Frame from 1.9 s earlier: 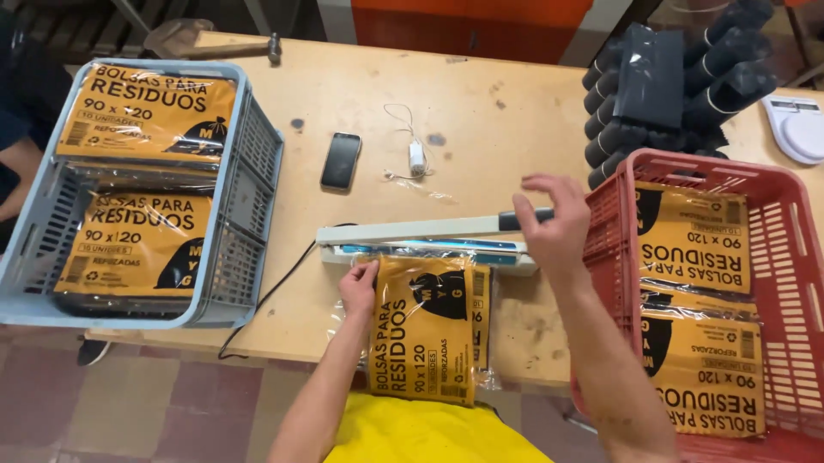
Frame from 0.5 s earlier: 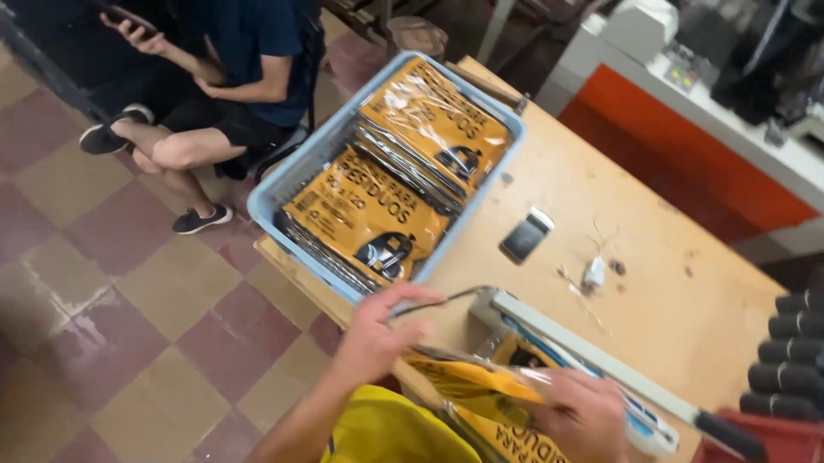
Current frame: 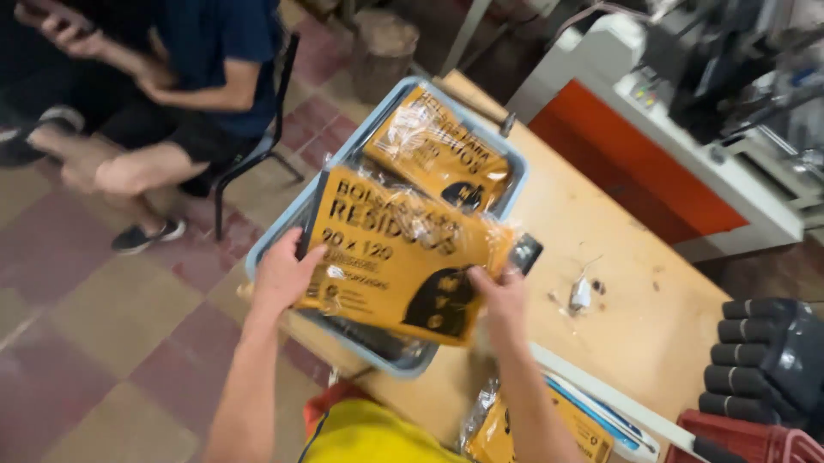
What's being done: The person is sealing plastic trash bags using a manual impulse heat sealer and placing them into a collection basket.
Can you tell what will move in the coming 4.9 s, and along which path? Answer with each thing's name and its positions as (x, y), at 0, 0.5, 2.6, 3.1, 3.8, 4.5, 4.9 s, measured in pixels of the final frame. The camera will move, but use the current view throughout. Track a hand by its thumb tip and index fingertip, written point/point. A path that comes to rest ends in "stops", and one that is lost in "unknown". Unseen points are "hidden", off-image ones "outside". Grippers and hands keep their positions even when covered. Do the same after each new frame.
yellow trash bag pack: (402, 257) (381, 260) (360, 250) stops
yellow trash bag pack: hidden hidden hidden outside outside outside (521, 456)
left hand: (330, 254)/(318, 241) (342, 246)/(329, 211) outside outside outside (545, 396)/(548, 395) (516, 383)/(502, 377)
right hand: (467, 270)/(481, 271) (459, 272)/(463, 270) unknown

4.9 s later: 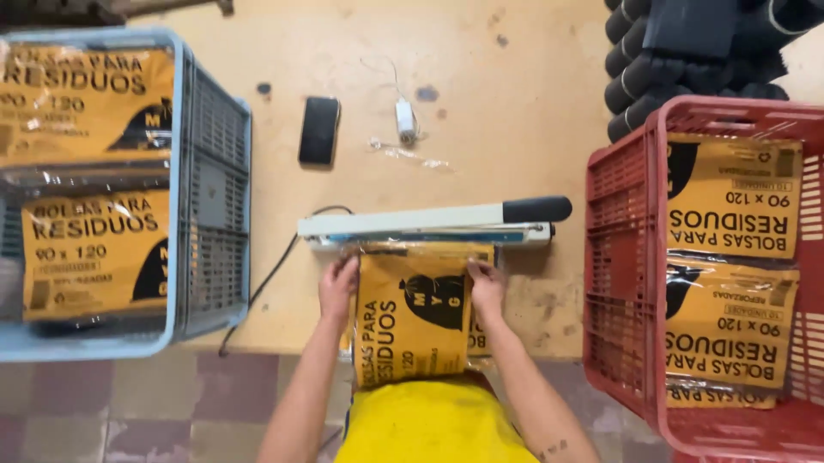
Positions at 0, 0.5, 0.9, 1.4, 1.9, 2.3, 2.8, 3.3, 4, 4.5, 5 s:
yellow trash bag pack: (412, 316) (415, 310) (411, 308) (411, 309) (413, 311) (412, 311) (411, 310) (409, 321) (382, 370) outside outside
white impulse heat sealer with black-handled lever: (430, 225) (430, 225) (430, 225) (422, 226) (422, 231) (419, 234) (419, 232) (423, 226) (426, 178) stops
left hand: (363, 259)/(359, 260) (364, 250)/(362, 251) (361, 249)/(359, 250) (357, 251)/(356, 252) (356, 254)/(357, 258) (361, 254)/(361, 261) (360, 249)/(358, 259) (382, 264)/(366, 258) (364, 358)/(348, 335) outside outside
right hand: (469, 260)/(467, 263) (476, 235)/(472, 242) (487, 237)/(490, 240) (512, 172)/(524, 156) (494, 199)/(511, 192) (487, 197)/(505, 199) (489, 196)/(506, 196) (495, 201)/(507, 199) (426, 326)/(428, 298) unknown

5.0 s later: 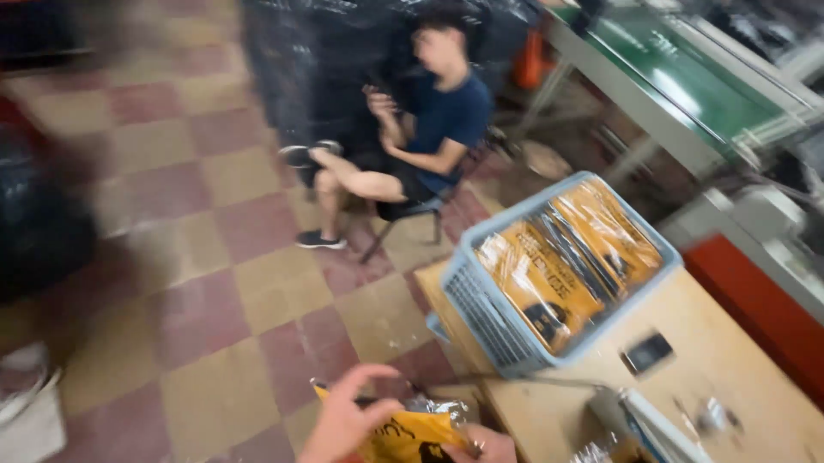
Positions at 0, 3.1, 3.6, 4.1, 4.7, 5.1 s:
yellow trash bag pack: (399, 431) (540, 267) stops

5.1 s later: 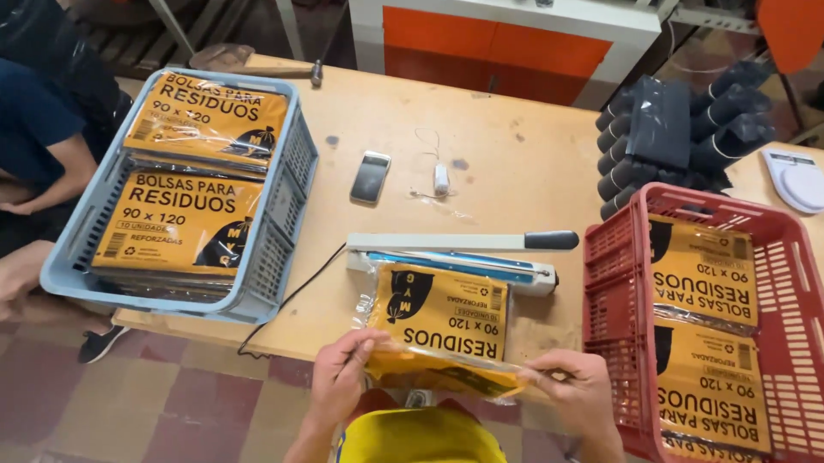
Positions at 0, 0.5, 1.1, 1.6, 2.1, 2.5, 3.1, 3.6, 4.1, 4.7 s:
yellow trash bag pack: (448, 373) (449, 347) (447, 334) (444, 335) (443, 335) (443, 337) (443, 331) stops
white impulse heat sealer with black-handled lever: (453, 257) (453, 257) (453, 257) (453, 257) (453, 257) (453, 257) (453, 257) (449, 268) (446, 272) (438, 275)
left hand: (371, 339)/(388, 333) (385, 290)/(389, 297) (409, 276)/(400, 277) (401, 266)/(397, 268) stops
right hand: (518, 374)/(524, 368) (520, 314)/(513, 324) (501, 283)/(500, 285) (496, 277)/(494, 284) (501, 280)/(501, 286) (500, 282)/(499, 287) (548, 271)/(558, 272) (539, 236)/(546, 230) (529, 242)/(537, 247) (527, 241)/(535, 249)

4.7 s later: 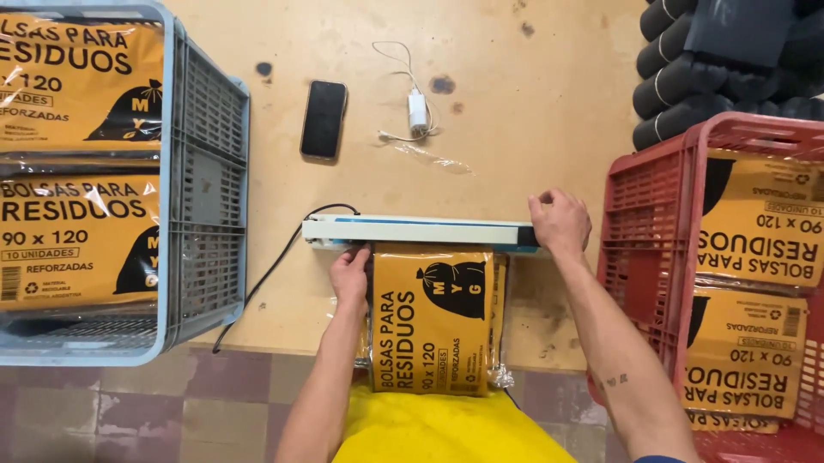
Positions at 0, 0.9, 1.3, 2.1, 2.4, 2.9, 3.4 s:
yellow trash bag pack: (431, 320) (434, 323) (426, 346) outside outside (191, 360) outside
left hand: (374, 248)/(371, 252) (379, 243)/(375, 246) (388, 260)/(388, 260) (314, 442)/(316, 444) outside (82, 365)/(109, 331) outside
right hand: (529, 198)/(540, 203) (532, 199)/(542, 205) (532, 226)/(533, 227) (391, 399)/(383, 385) (349, 395)/(357, 388) (295, 352)/(296, 301) (133, 235)/(155, 216)

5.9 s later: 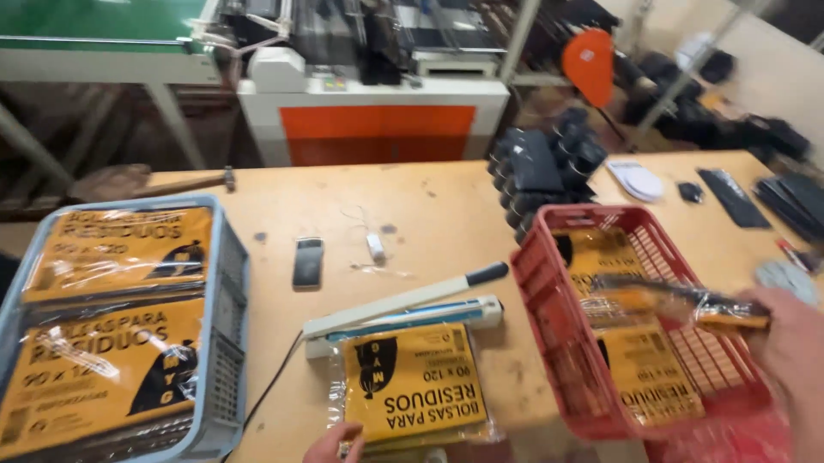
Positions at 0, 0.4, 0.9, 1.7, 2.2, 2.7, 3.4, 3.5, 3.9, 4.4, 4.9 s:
yellow trash bag pack: (676, 305) (468, 419) (408, 436) (456, 411) (421, 421) (418, 402) stops
left hand: (363, 442)/(361, 425) (406, 436)/(409, 378) (339, 420)/(356, 405) (384, 451)/(395, 434) (346, 387)/(369, 386) (380, 356)/(381, 362) (361, 337)/(362, 344) (357, 341)/(359, 345) (357, 347)/(355, 353) stops
right hand: (729, 328)/(731, 303) (513, 412)/(540, 368) (470, 397)/(464, 396) (560, 413)/(523, 360) (464, 398)/(460, 394) (435, 339)/(441, 344) (454, 333)/(456, 333) (452, 330)/(454, 329) (453, 325)/(455, 328) (472, 306)/(472, 309) (471, 270)/(479, 260)

